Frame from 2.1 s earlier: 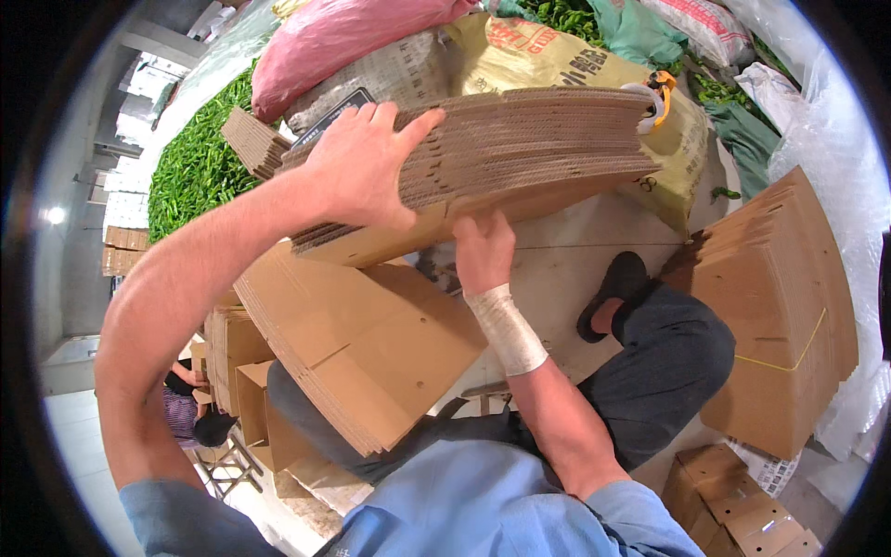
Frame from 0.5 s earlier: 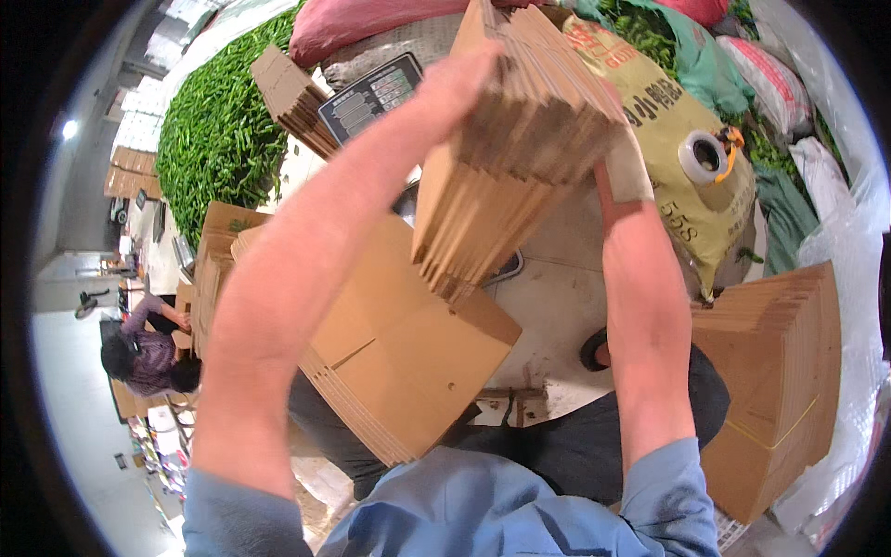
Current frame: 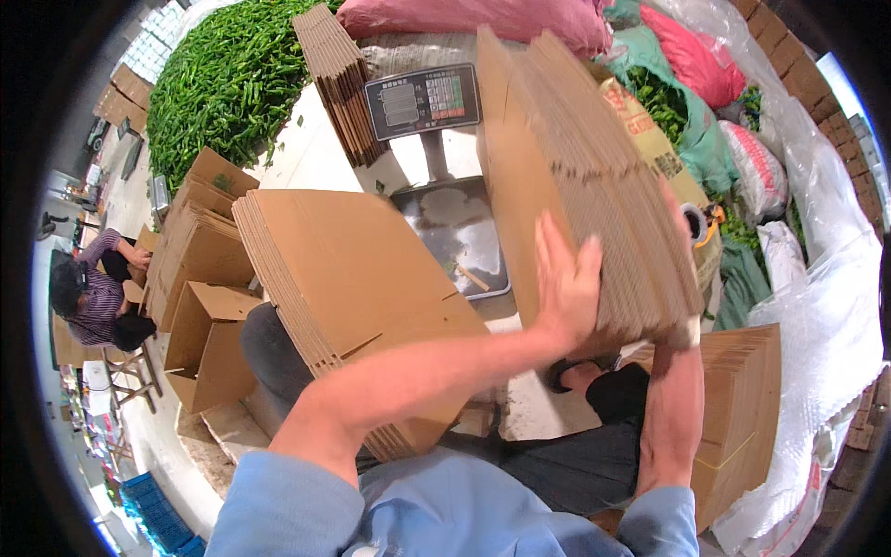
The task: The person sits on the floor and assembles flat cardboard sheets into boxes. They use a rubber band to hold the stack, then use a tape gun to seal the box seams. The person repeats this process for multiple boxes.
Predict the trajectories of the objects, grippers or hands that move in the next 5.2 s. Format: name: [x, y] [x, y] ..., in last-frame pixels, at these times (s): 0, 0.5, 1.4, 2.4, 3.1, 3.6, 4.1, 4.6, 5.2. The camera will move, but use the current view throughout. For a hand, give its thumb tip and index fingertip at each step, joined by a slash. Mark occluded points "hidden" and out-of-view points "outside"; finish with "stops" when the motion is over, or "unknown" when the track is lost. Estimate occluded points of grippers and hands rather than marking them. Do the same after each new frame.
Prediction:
thick stack of flat cardboard boxes: [585, 202] [598, 267] [617, 285] [504, 279] [504, 278] [512, 271] [488, 276] [500, 277] [476, 287]
thinner stack of flat cardboard boxes: [355, 299] [355, 299] [355, 299] [355, 299] [355, 299] [396, 279] [428, 269] [434, 265] [414, 279]
left hand: [598, 244]/[544, 218] [596, 311]/[553, 289] [581, 252]/[560, 236] [434, 202]/[412, 178] [408, 204]/[391, 162] [381, 205]/[331, 171] [441, 181]/[387, 141] [522, 239]/[551, 194] [547, 231]/[550, 204]
right hand: [677, 212]/[650, 188] [656, 275]/[624, 269] [626, 272]/[599, 270] [507, 205]/[524, 162] [464, 235]/[512, 169] [468, 231]/[516, 167] [517, 227]/[529, 191] [568, 200]/[527, 201] [572, 375]/[558, 381]

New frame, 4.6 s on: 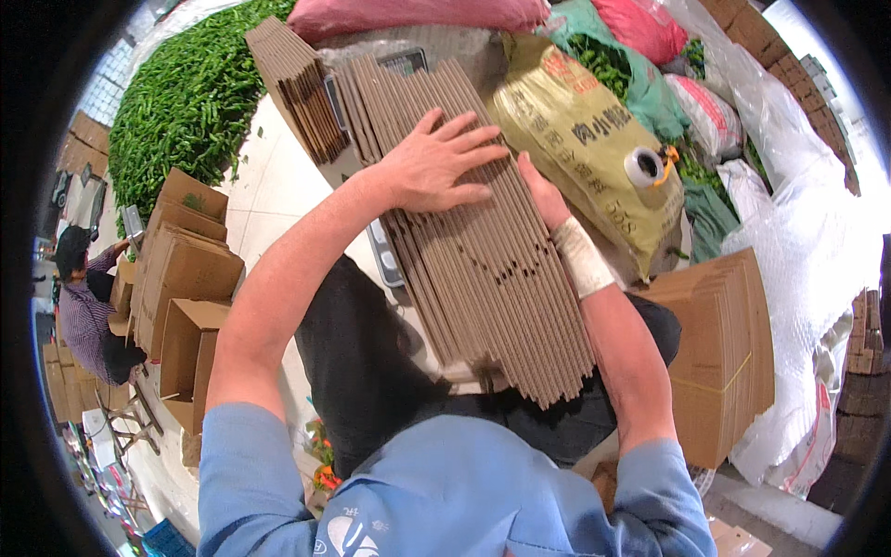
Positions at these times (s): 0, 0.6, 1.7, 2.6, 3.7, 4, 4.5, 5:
thick stack of flat cardboard boxes: [471, 230] [449, 252] [430, 225] [423, 226] [388, 234] [395, 231] [412, 224] [414, 221]
thinner stack of flat cardboard boxes: [406, 230] [388, 257] [382, 252] hidden hidden hidden hidden hidden
left hand: [485, 187]/[504, 145] [506, 177]/[505, 154] [497, 143]/[476, 137] [330, 153]/[329, 153] [320, 234]/[339, 240] [315, 182]/[331, 190] [358, 117]/[327, 113] [371, 109]/[346, 76]
right hand: [521, 151]/[483, 160] [558, 327]/[546, 336] [517, 309]/[495, 305] [491, 197]/[485, 195] [450, 158]/[442, 159] [455, 158]/[445, 162] [471, 174]/[462, 167] [464, 178]/[456, 170]

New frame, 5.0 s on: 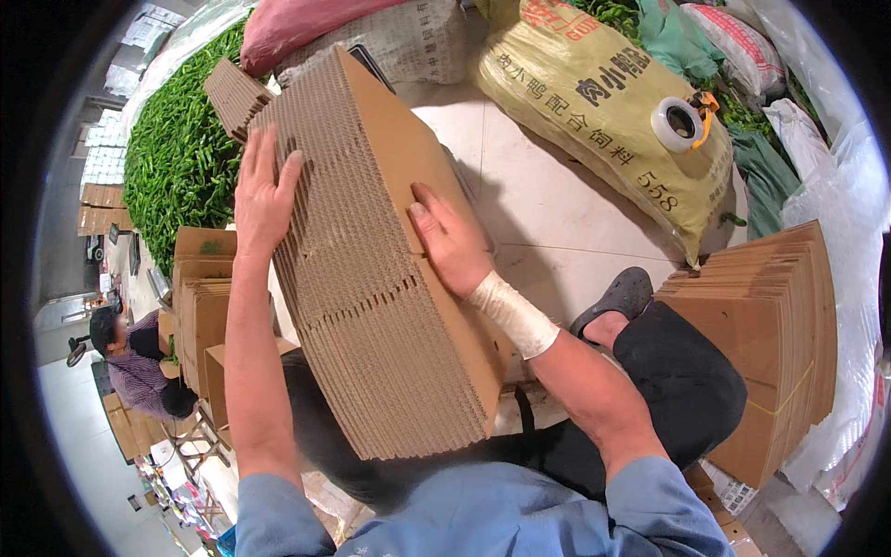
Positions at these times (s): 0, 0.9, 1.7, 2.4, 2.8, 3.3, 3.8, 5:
thick stack of flat cardboard boxes: [376, 265] [383, 256] [371, 268] [363, 271] [378, 289] [372, 293] [372, 296] [365, 280]
yellow tape gun with clear tape roll: [682, 123] [686, 127] [491, 158] [450, 175] [456, 178] [528, 310] [539, 321] [508, 374]
flat brown cardboard box: hidden [431, 229] [426, 246] [424, 254] [428, 266] [424, 267] [426, 266] [445, 243]
left hand: [295, 153]/[264, 124] [335, 132]/[328, 92] [335, 134]/[325, 93] [339, 136]/[321, 96] [334, 130]/[319, 94] [329, 130]/[312, 95] [329, 133]/[311, 97] [369, 131]/[334, 90]
right hand: [415, 205]/[419, 185] [694, 125]/[711, 135] [504, 166]/[502, 133] [470, 179]/[448, 152] [464, 178]/[446, 162] [541, 316]/[505, 289] [547, 326]/[507, 305] [608, 361]/[484, 288]

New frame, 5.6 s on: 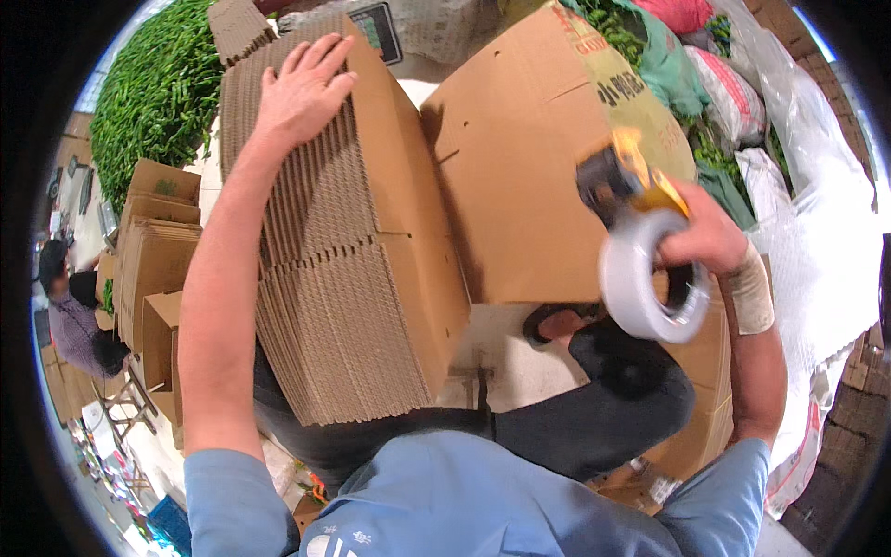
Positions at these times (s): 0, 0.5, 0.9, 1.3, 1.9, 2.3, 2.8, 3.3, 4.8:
thick stack of flat cardboard boxes: [348, 237] [348, 241] [348, 231] [349, 240] [336, 258] [349, 252] [337, 241] [338, 238] [333, 267]
yellow tape gun with clear tape roll: [645, 248] [459, 167] [445, 156] [441, 159] [498, 316] [518, 333] [574, 301] [553, 316] [461, 246]
flat brown cardboard box: [411, 230] [410, 233] [408, 228] [405, 229] [410, 235] [415, 230] [419, 230] [447, 189] [532, 178]
left hand: [343, 78]/[346, 38] [342, 75]/[347, 35] [332, 74]/[343, 34] [335, 79]/[331, 34] [328, 69]/[330, 31] [339, 72]/[340, 34] [358, 86]/[347, 33] [366, 74]/[361, 38] [327, 73]/[326, 37]
right hand: [654, 260]/[617, 194] [463, 168]/[458, 143] [449, 157]/[436, 130] [442, 157]/[419, 135] [508, 313]/[472, 295] [521, 332]/[490, 340] [585, 303]/[529, 263] [570, 324]/[473, 245] [472, 243]/[445, 225]

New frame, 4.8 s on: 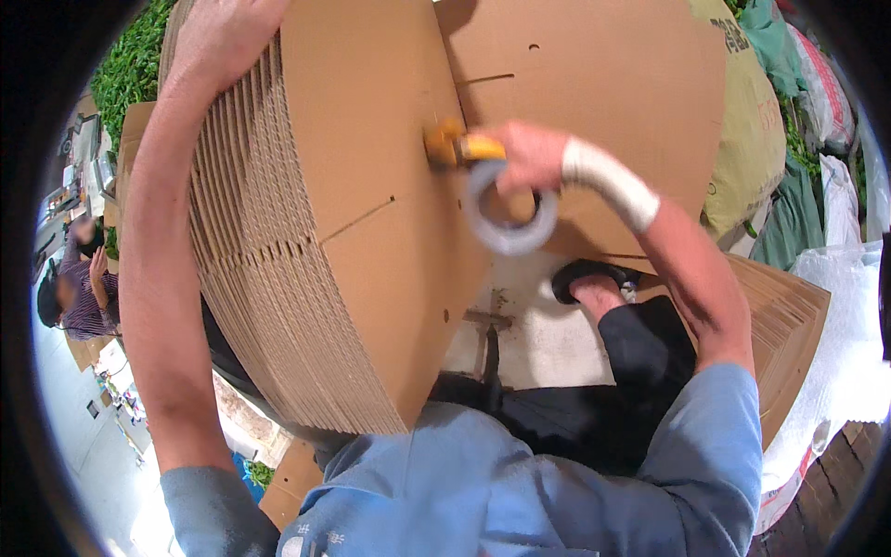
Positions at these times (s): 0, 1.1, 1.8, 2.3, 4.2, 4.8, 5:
thick stack of flat cardboard boxes: [313, 223] hidden [320, 176] [343, 178] hidden [334, 193] [317, 180]
yellow tape gun with clear tape roll: [496, 189] [546, 334] [537, 438] [561, 191] [526, 279] [608, 311] [521, 431]
flat brown cardboard box: [387, 202] hidden [478, 121] [611, 131] stops
flat brown cardboard box: hidden hidden hidden [420, 174] hidden [422, 181] [446, 141]
right hand: [510, 189]/[479, 159] [553, 332]/[516, 318] [562, 456]/[477, 294] [573, 199]/[576, 131] [535, 277]/[502, 257] [620, 317]/[564, 263] [570, 436]/[450, 323]

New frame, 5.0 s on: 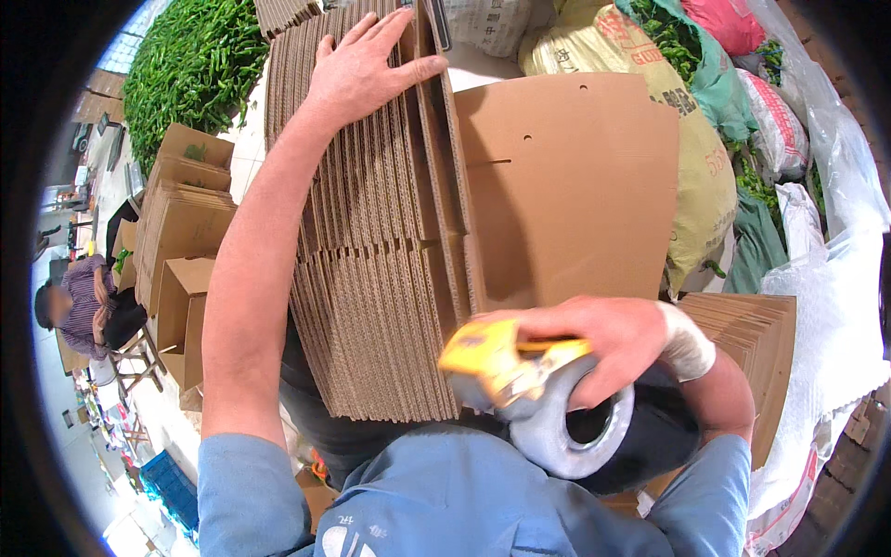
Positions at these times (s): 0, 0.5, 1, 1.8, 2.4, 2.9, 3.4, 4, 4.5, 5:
thick stack of flat cardboard boxes: [362, 230] [373, 235] [371, 244] [378, 247] hidden hidden [365, 265] [358, 228] [374, 235] [366, 234]
yellow tape gun with clear tape roll: [543, 394] [686, 328] [482, 186] [482, 179] [516, 315] [515, 320] [563, 341] [530, 414] [661, 324] [483, 179]
flat brown cardboard box: [457, 209] [566, 195] [566, 195] [566, 195] [566, 195] [566, 195] [566, 195] [566, 195] hidden hidden
flat brown cardboard box: hidden [439, 237] [420, 254] [419, 260] hidden hidden [416, 261] [453, 210] [566, 191] [566, 191]
left hand: [424, 69]/[398, 9] [391, 58]/[399, 21] [378, 62]/[387, 23] [389, 61]/[396, 22] unknown
right hand: [581, 395]/[483, 316] [691, 337]/[669, 253] [485, 188]/[483, 159] [485, 183]/[464, 162] [523, 312]/[494, 299] [522, 317]/[497, 306] [571, 336]/[533, 327] [565, 434]/[471, 317] [672, 337]/[659, 261] [485, 182]/[483, 146]

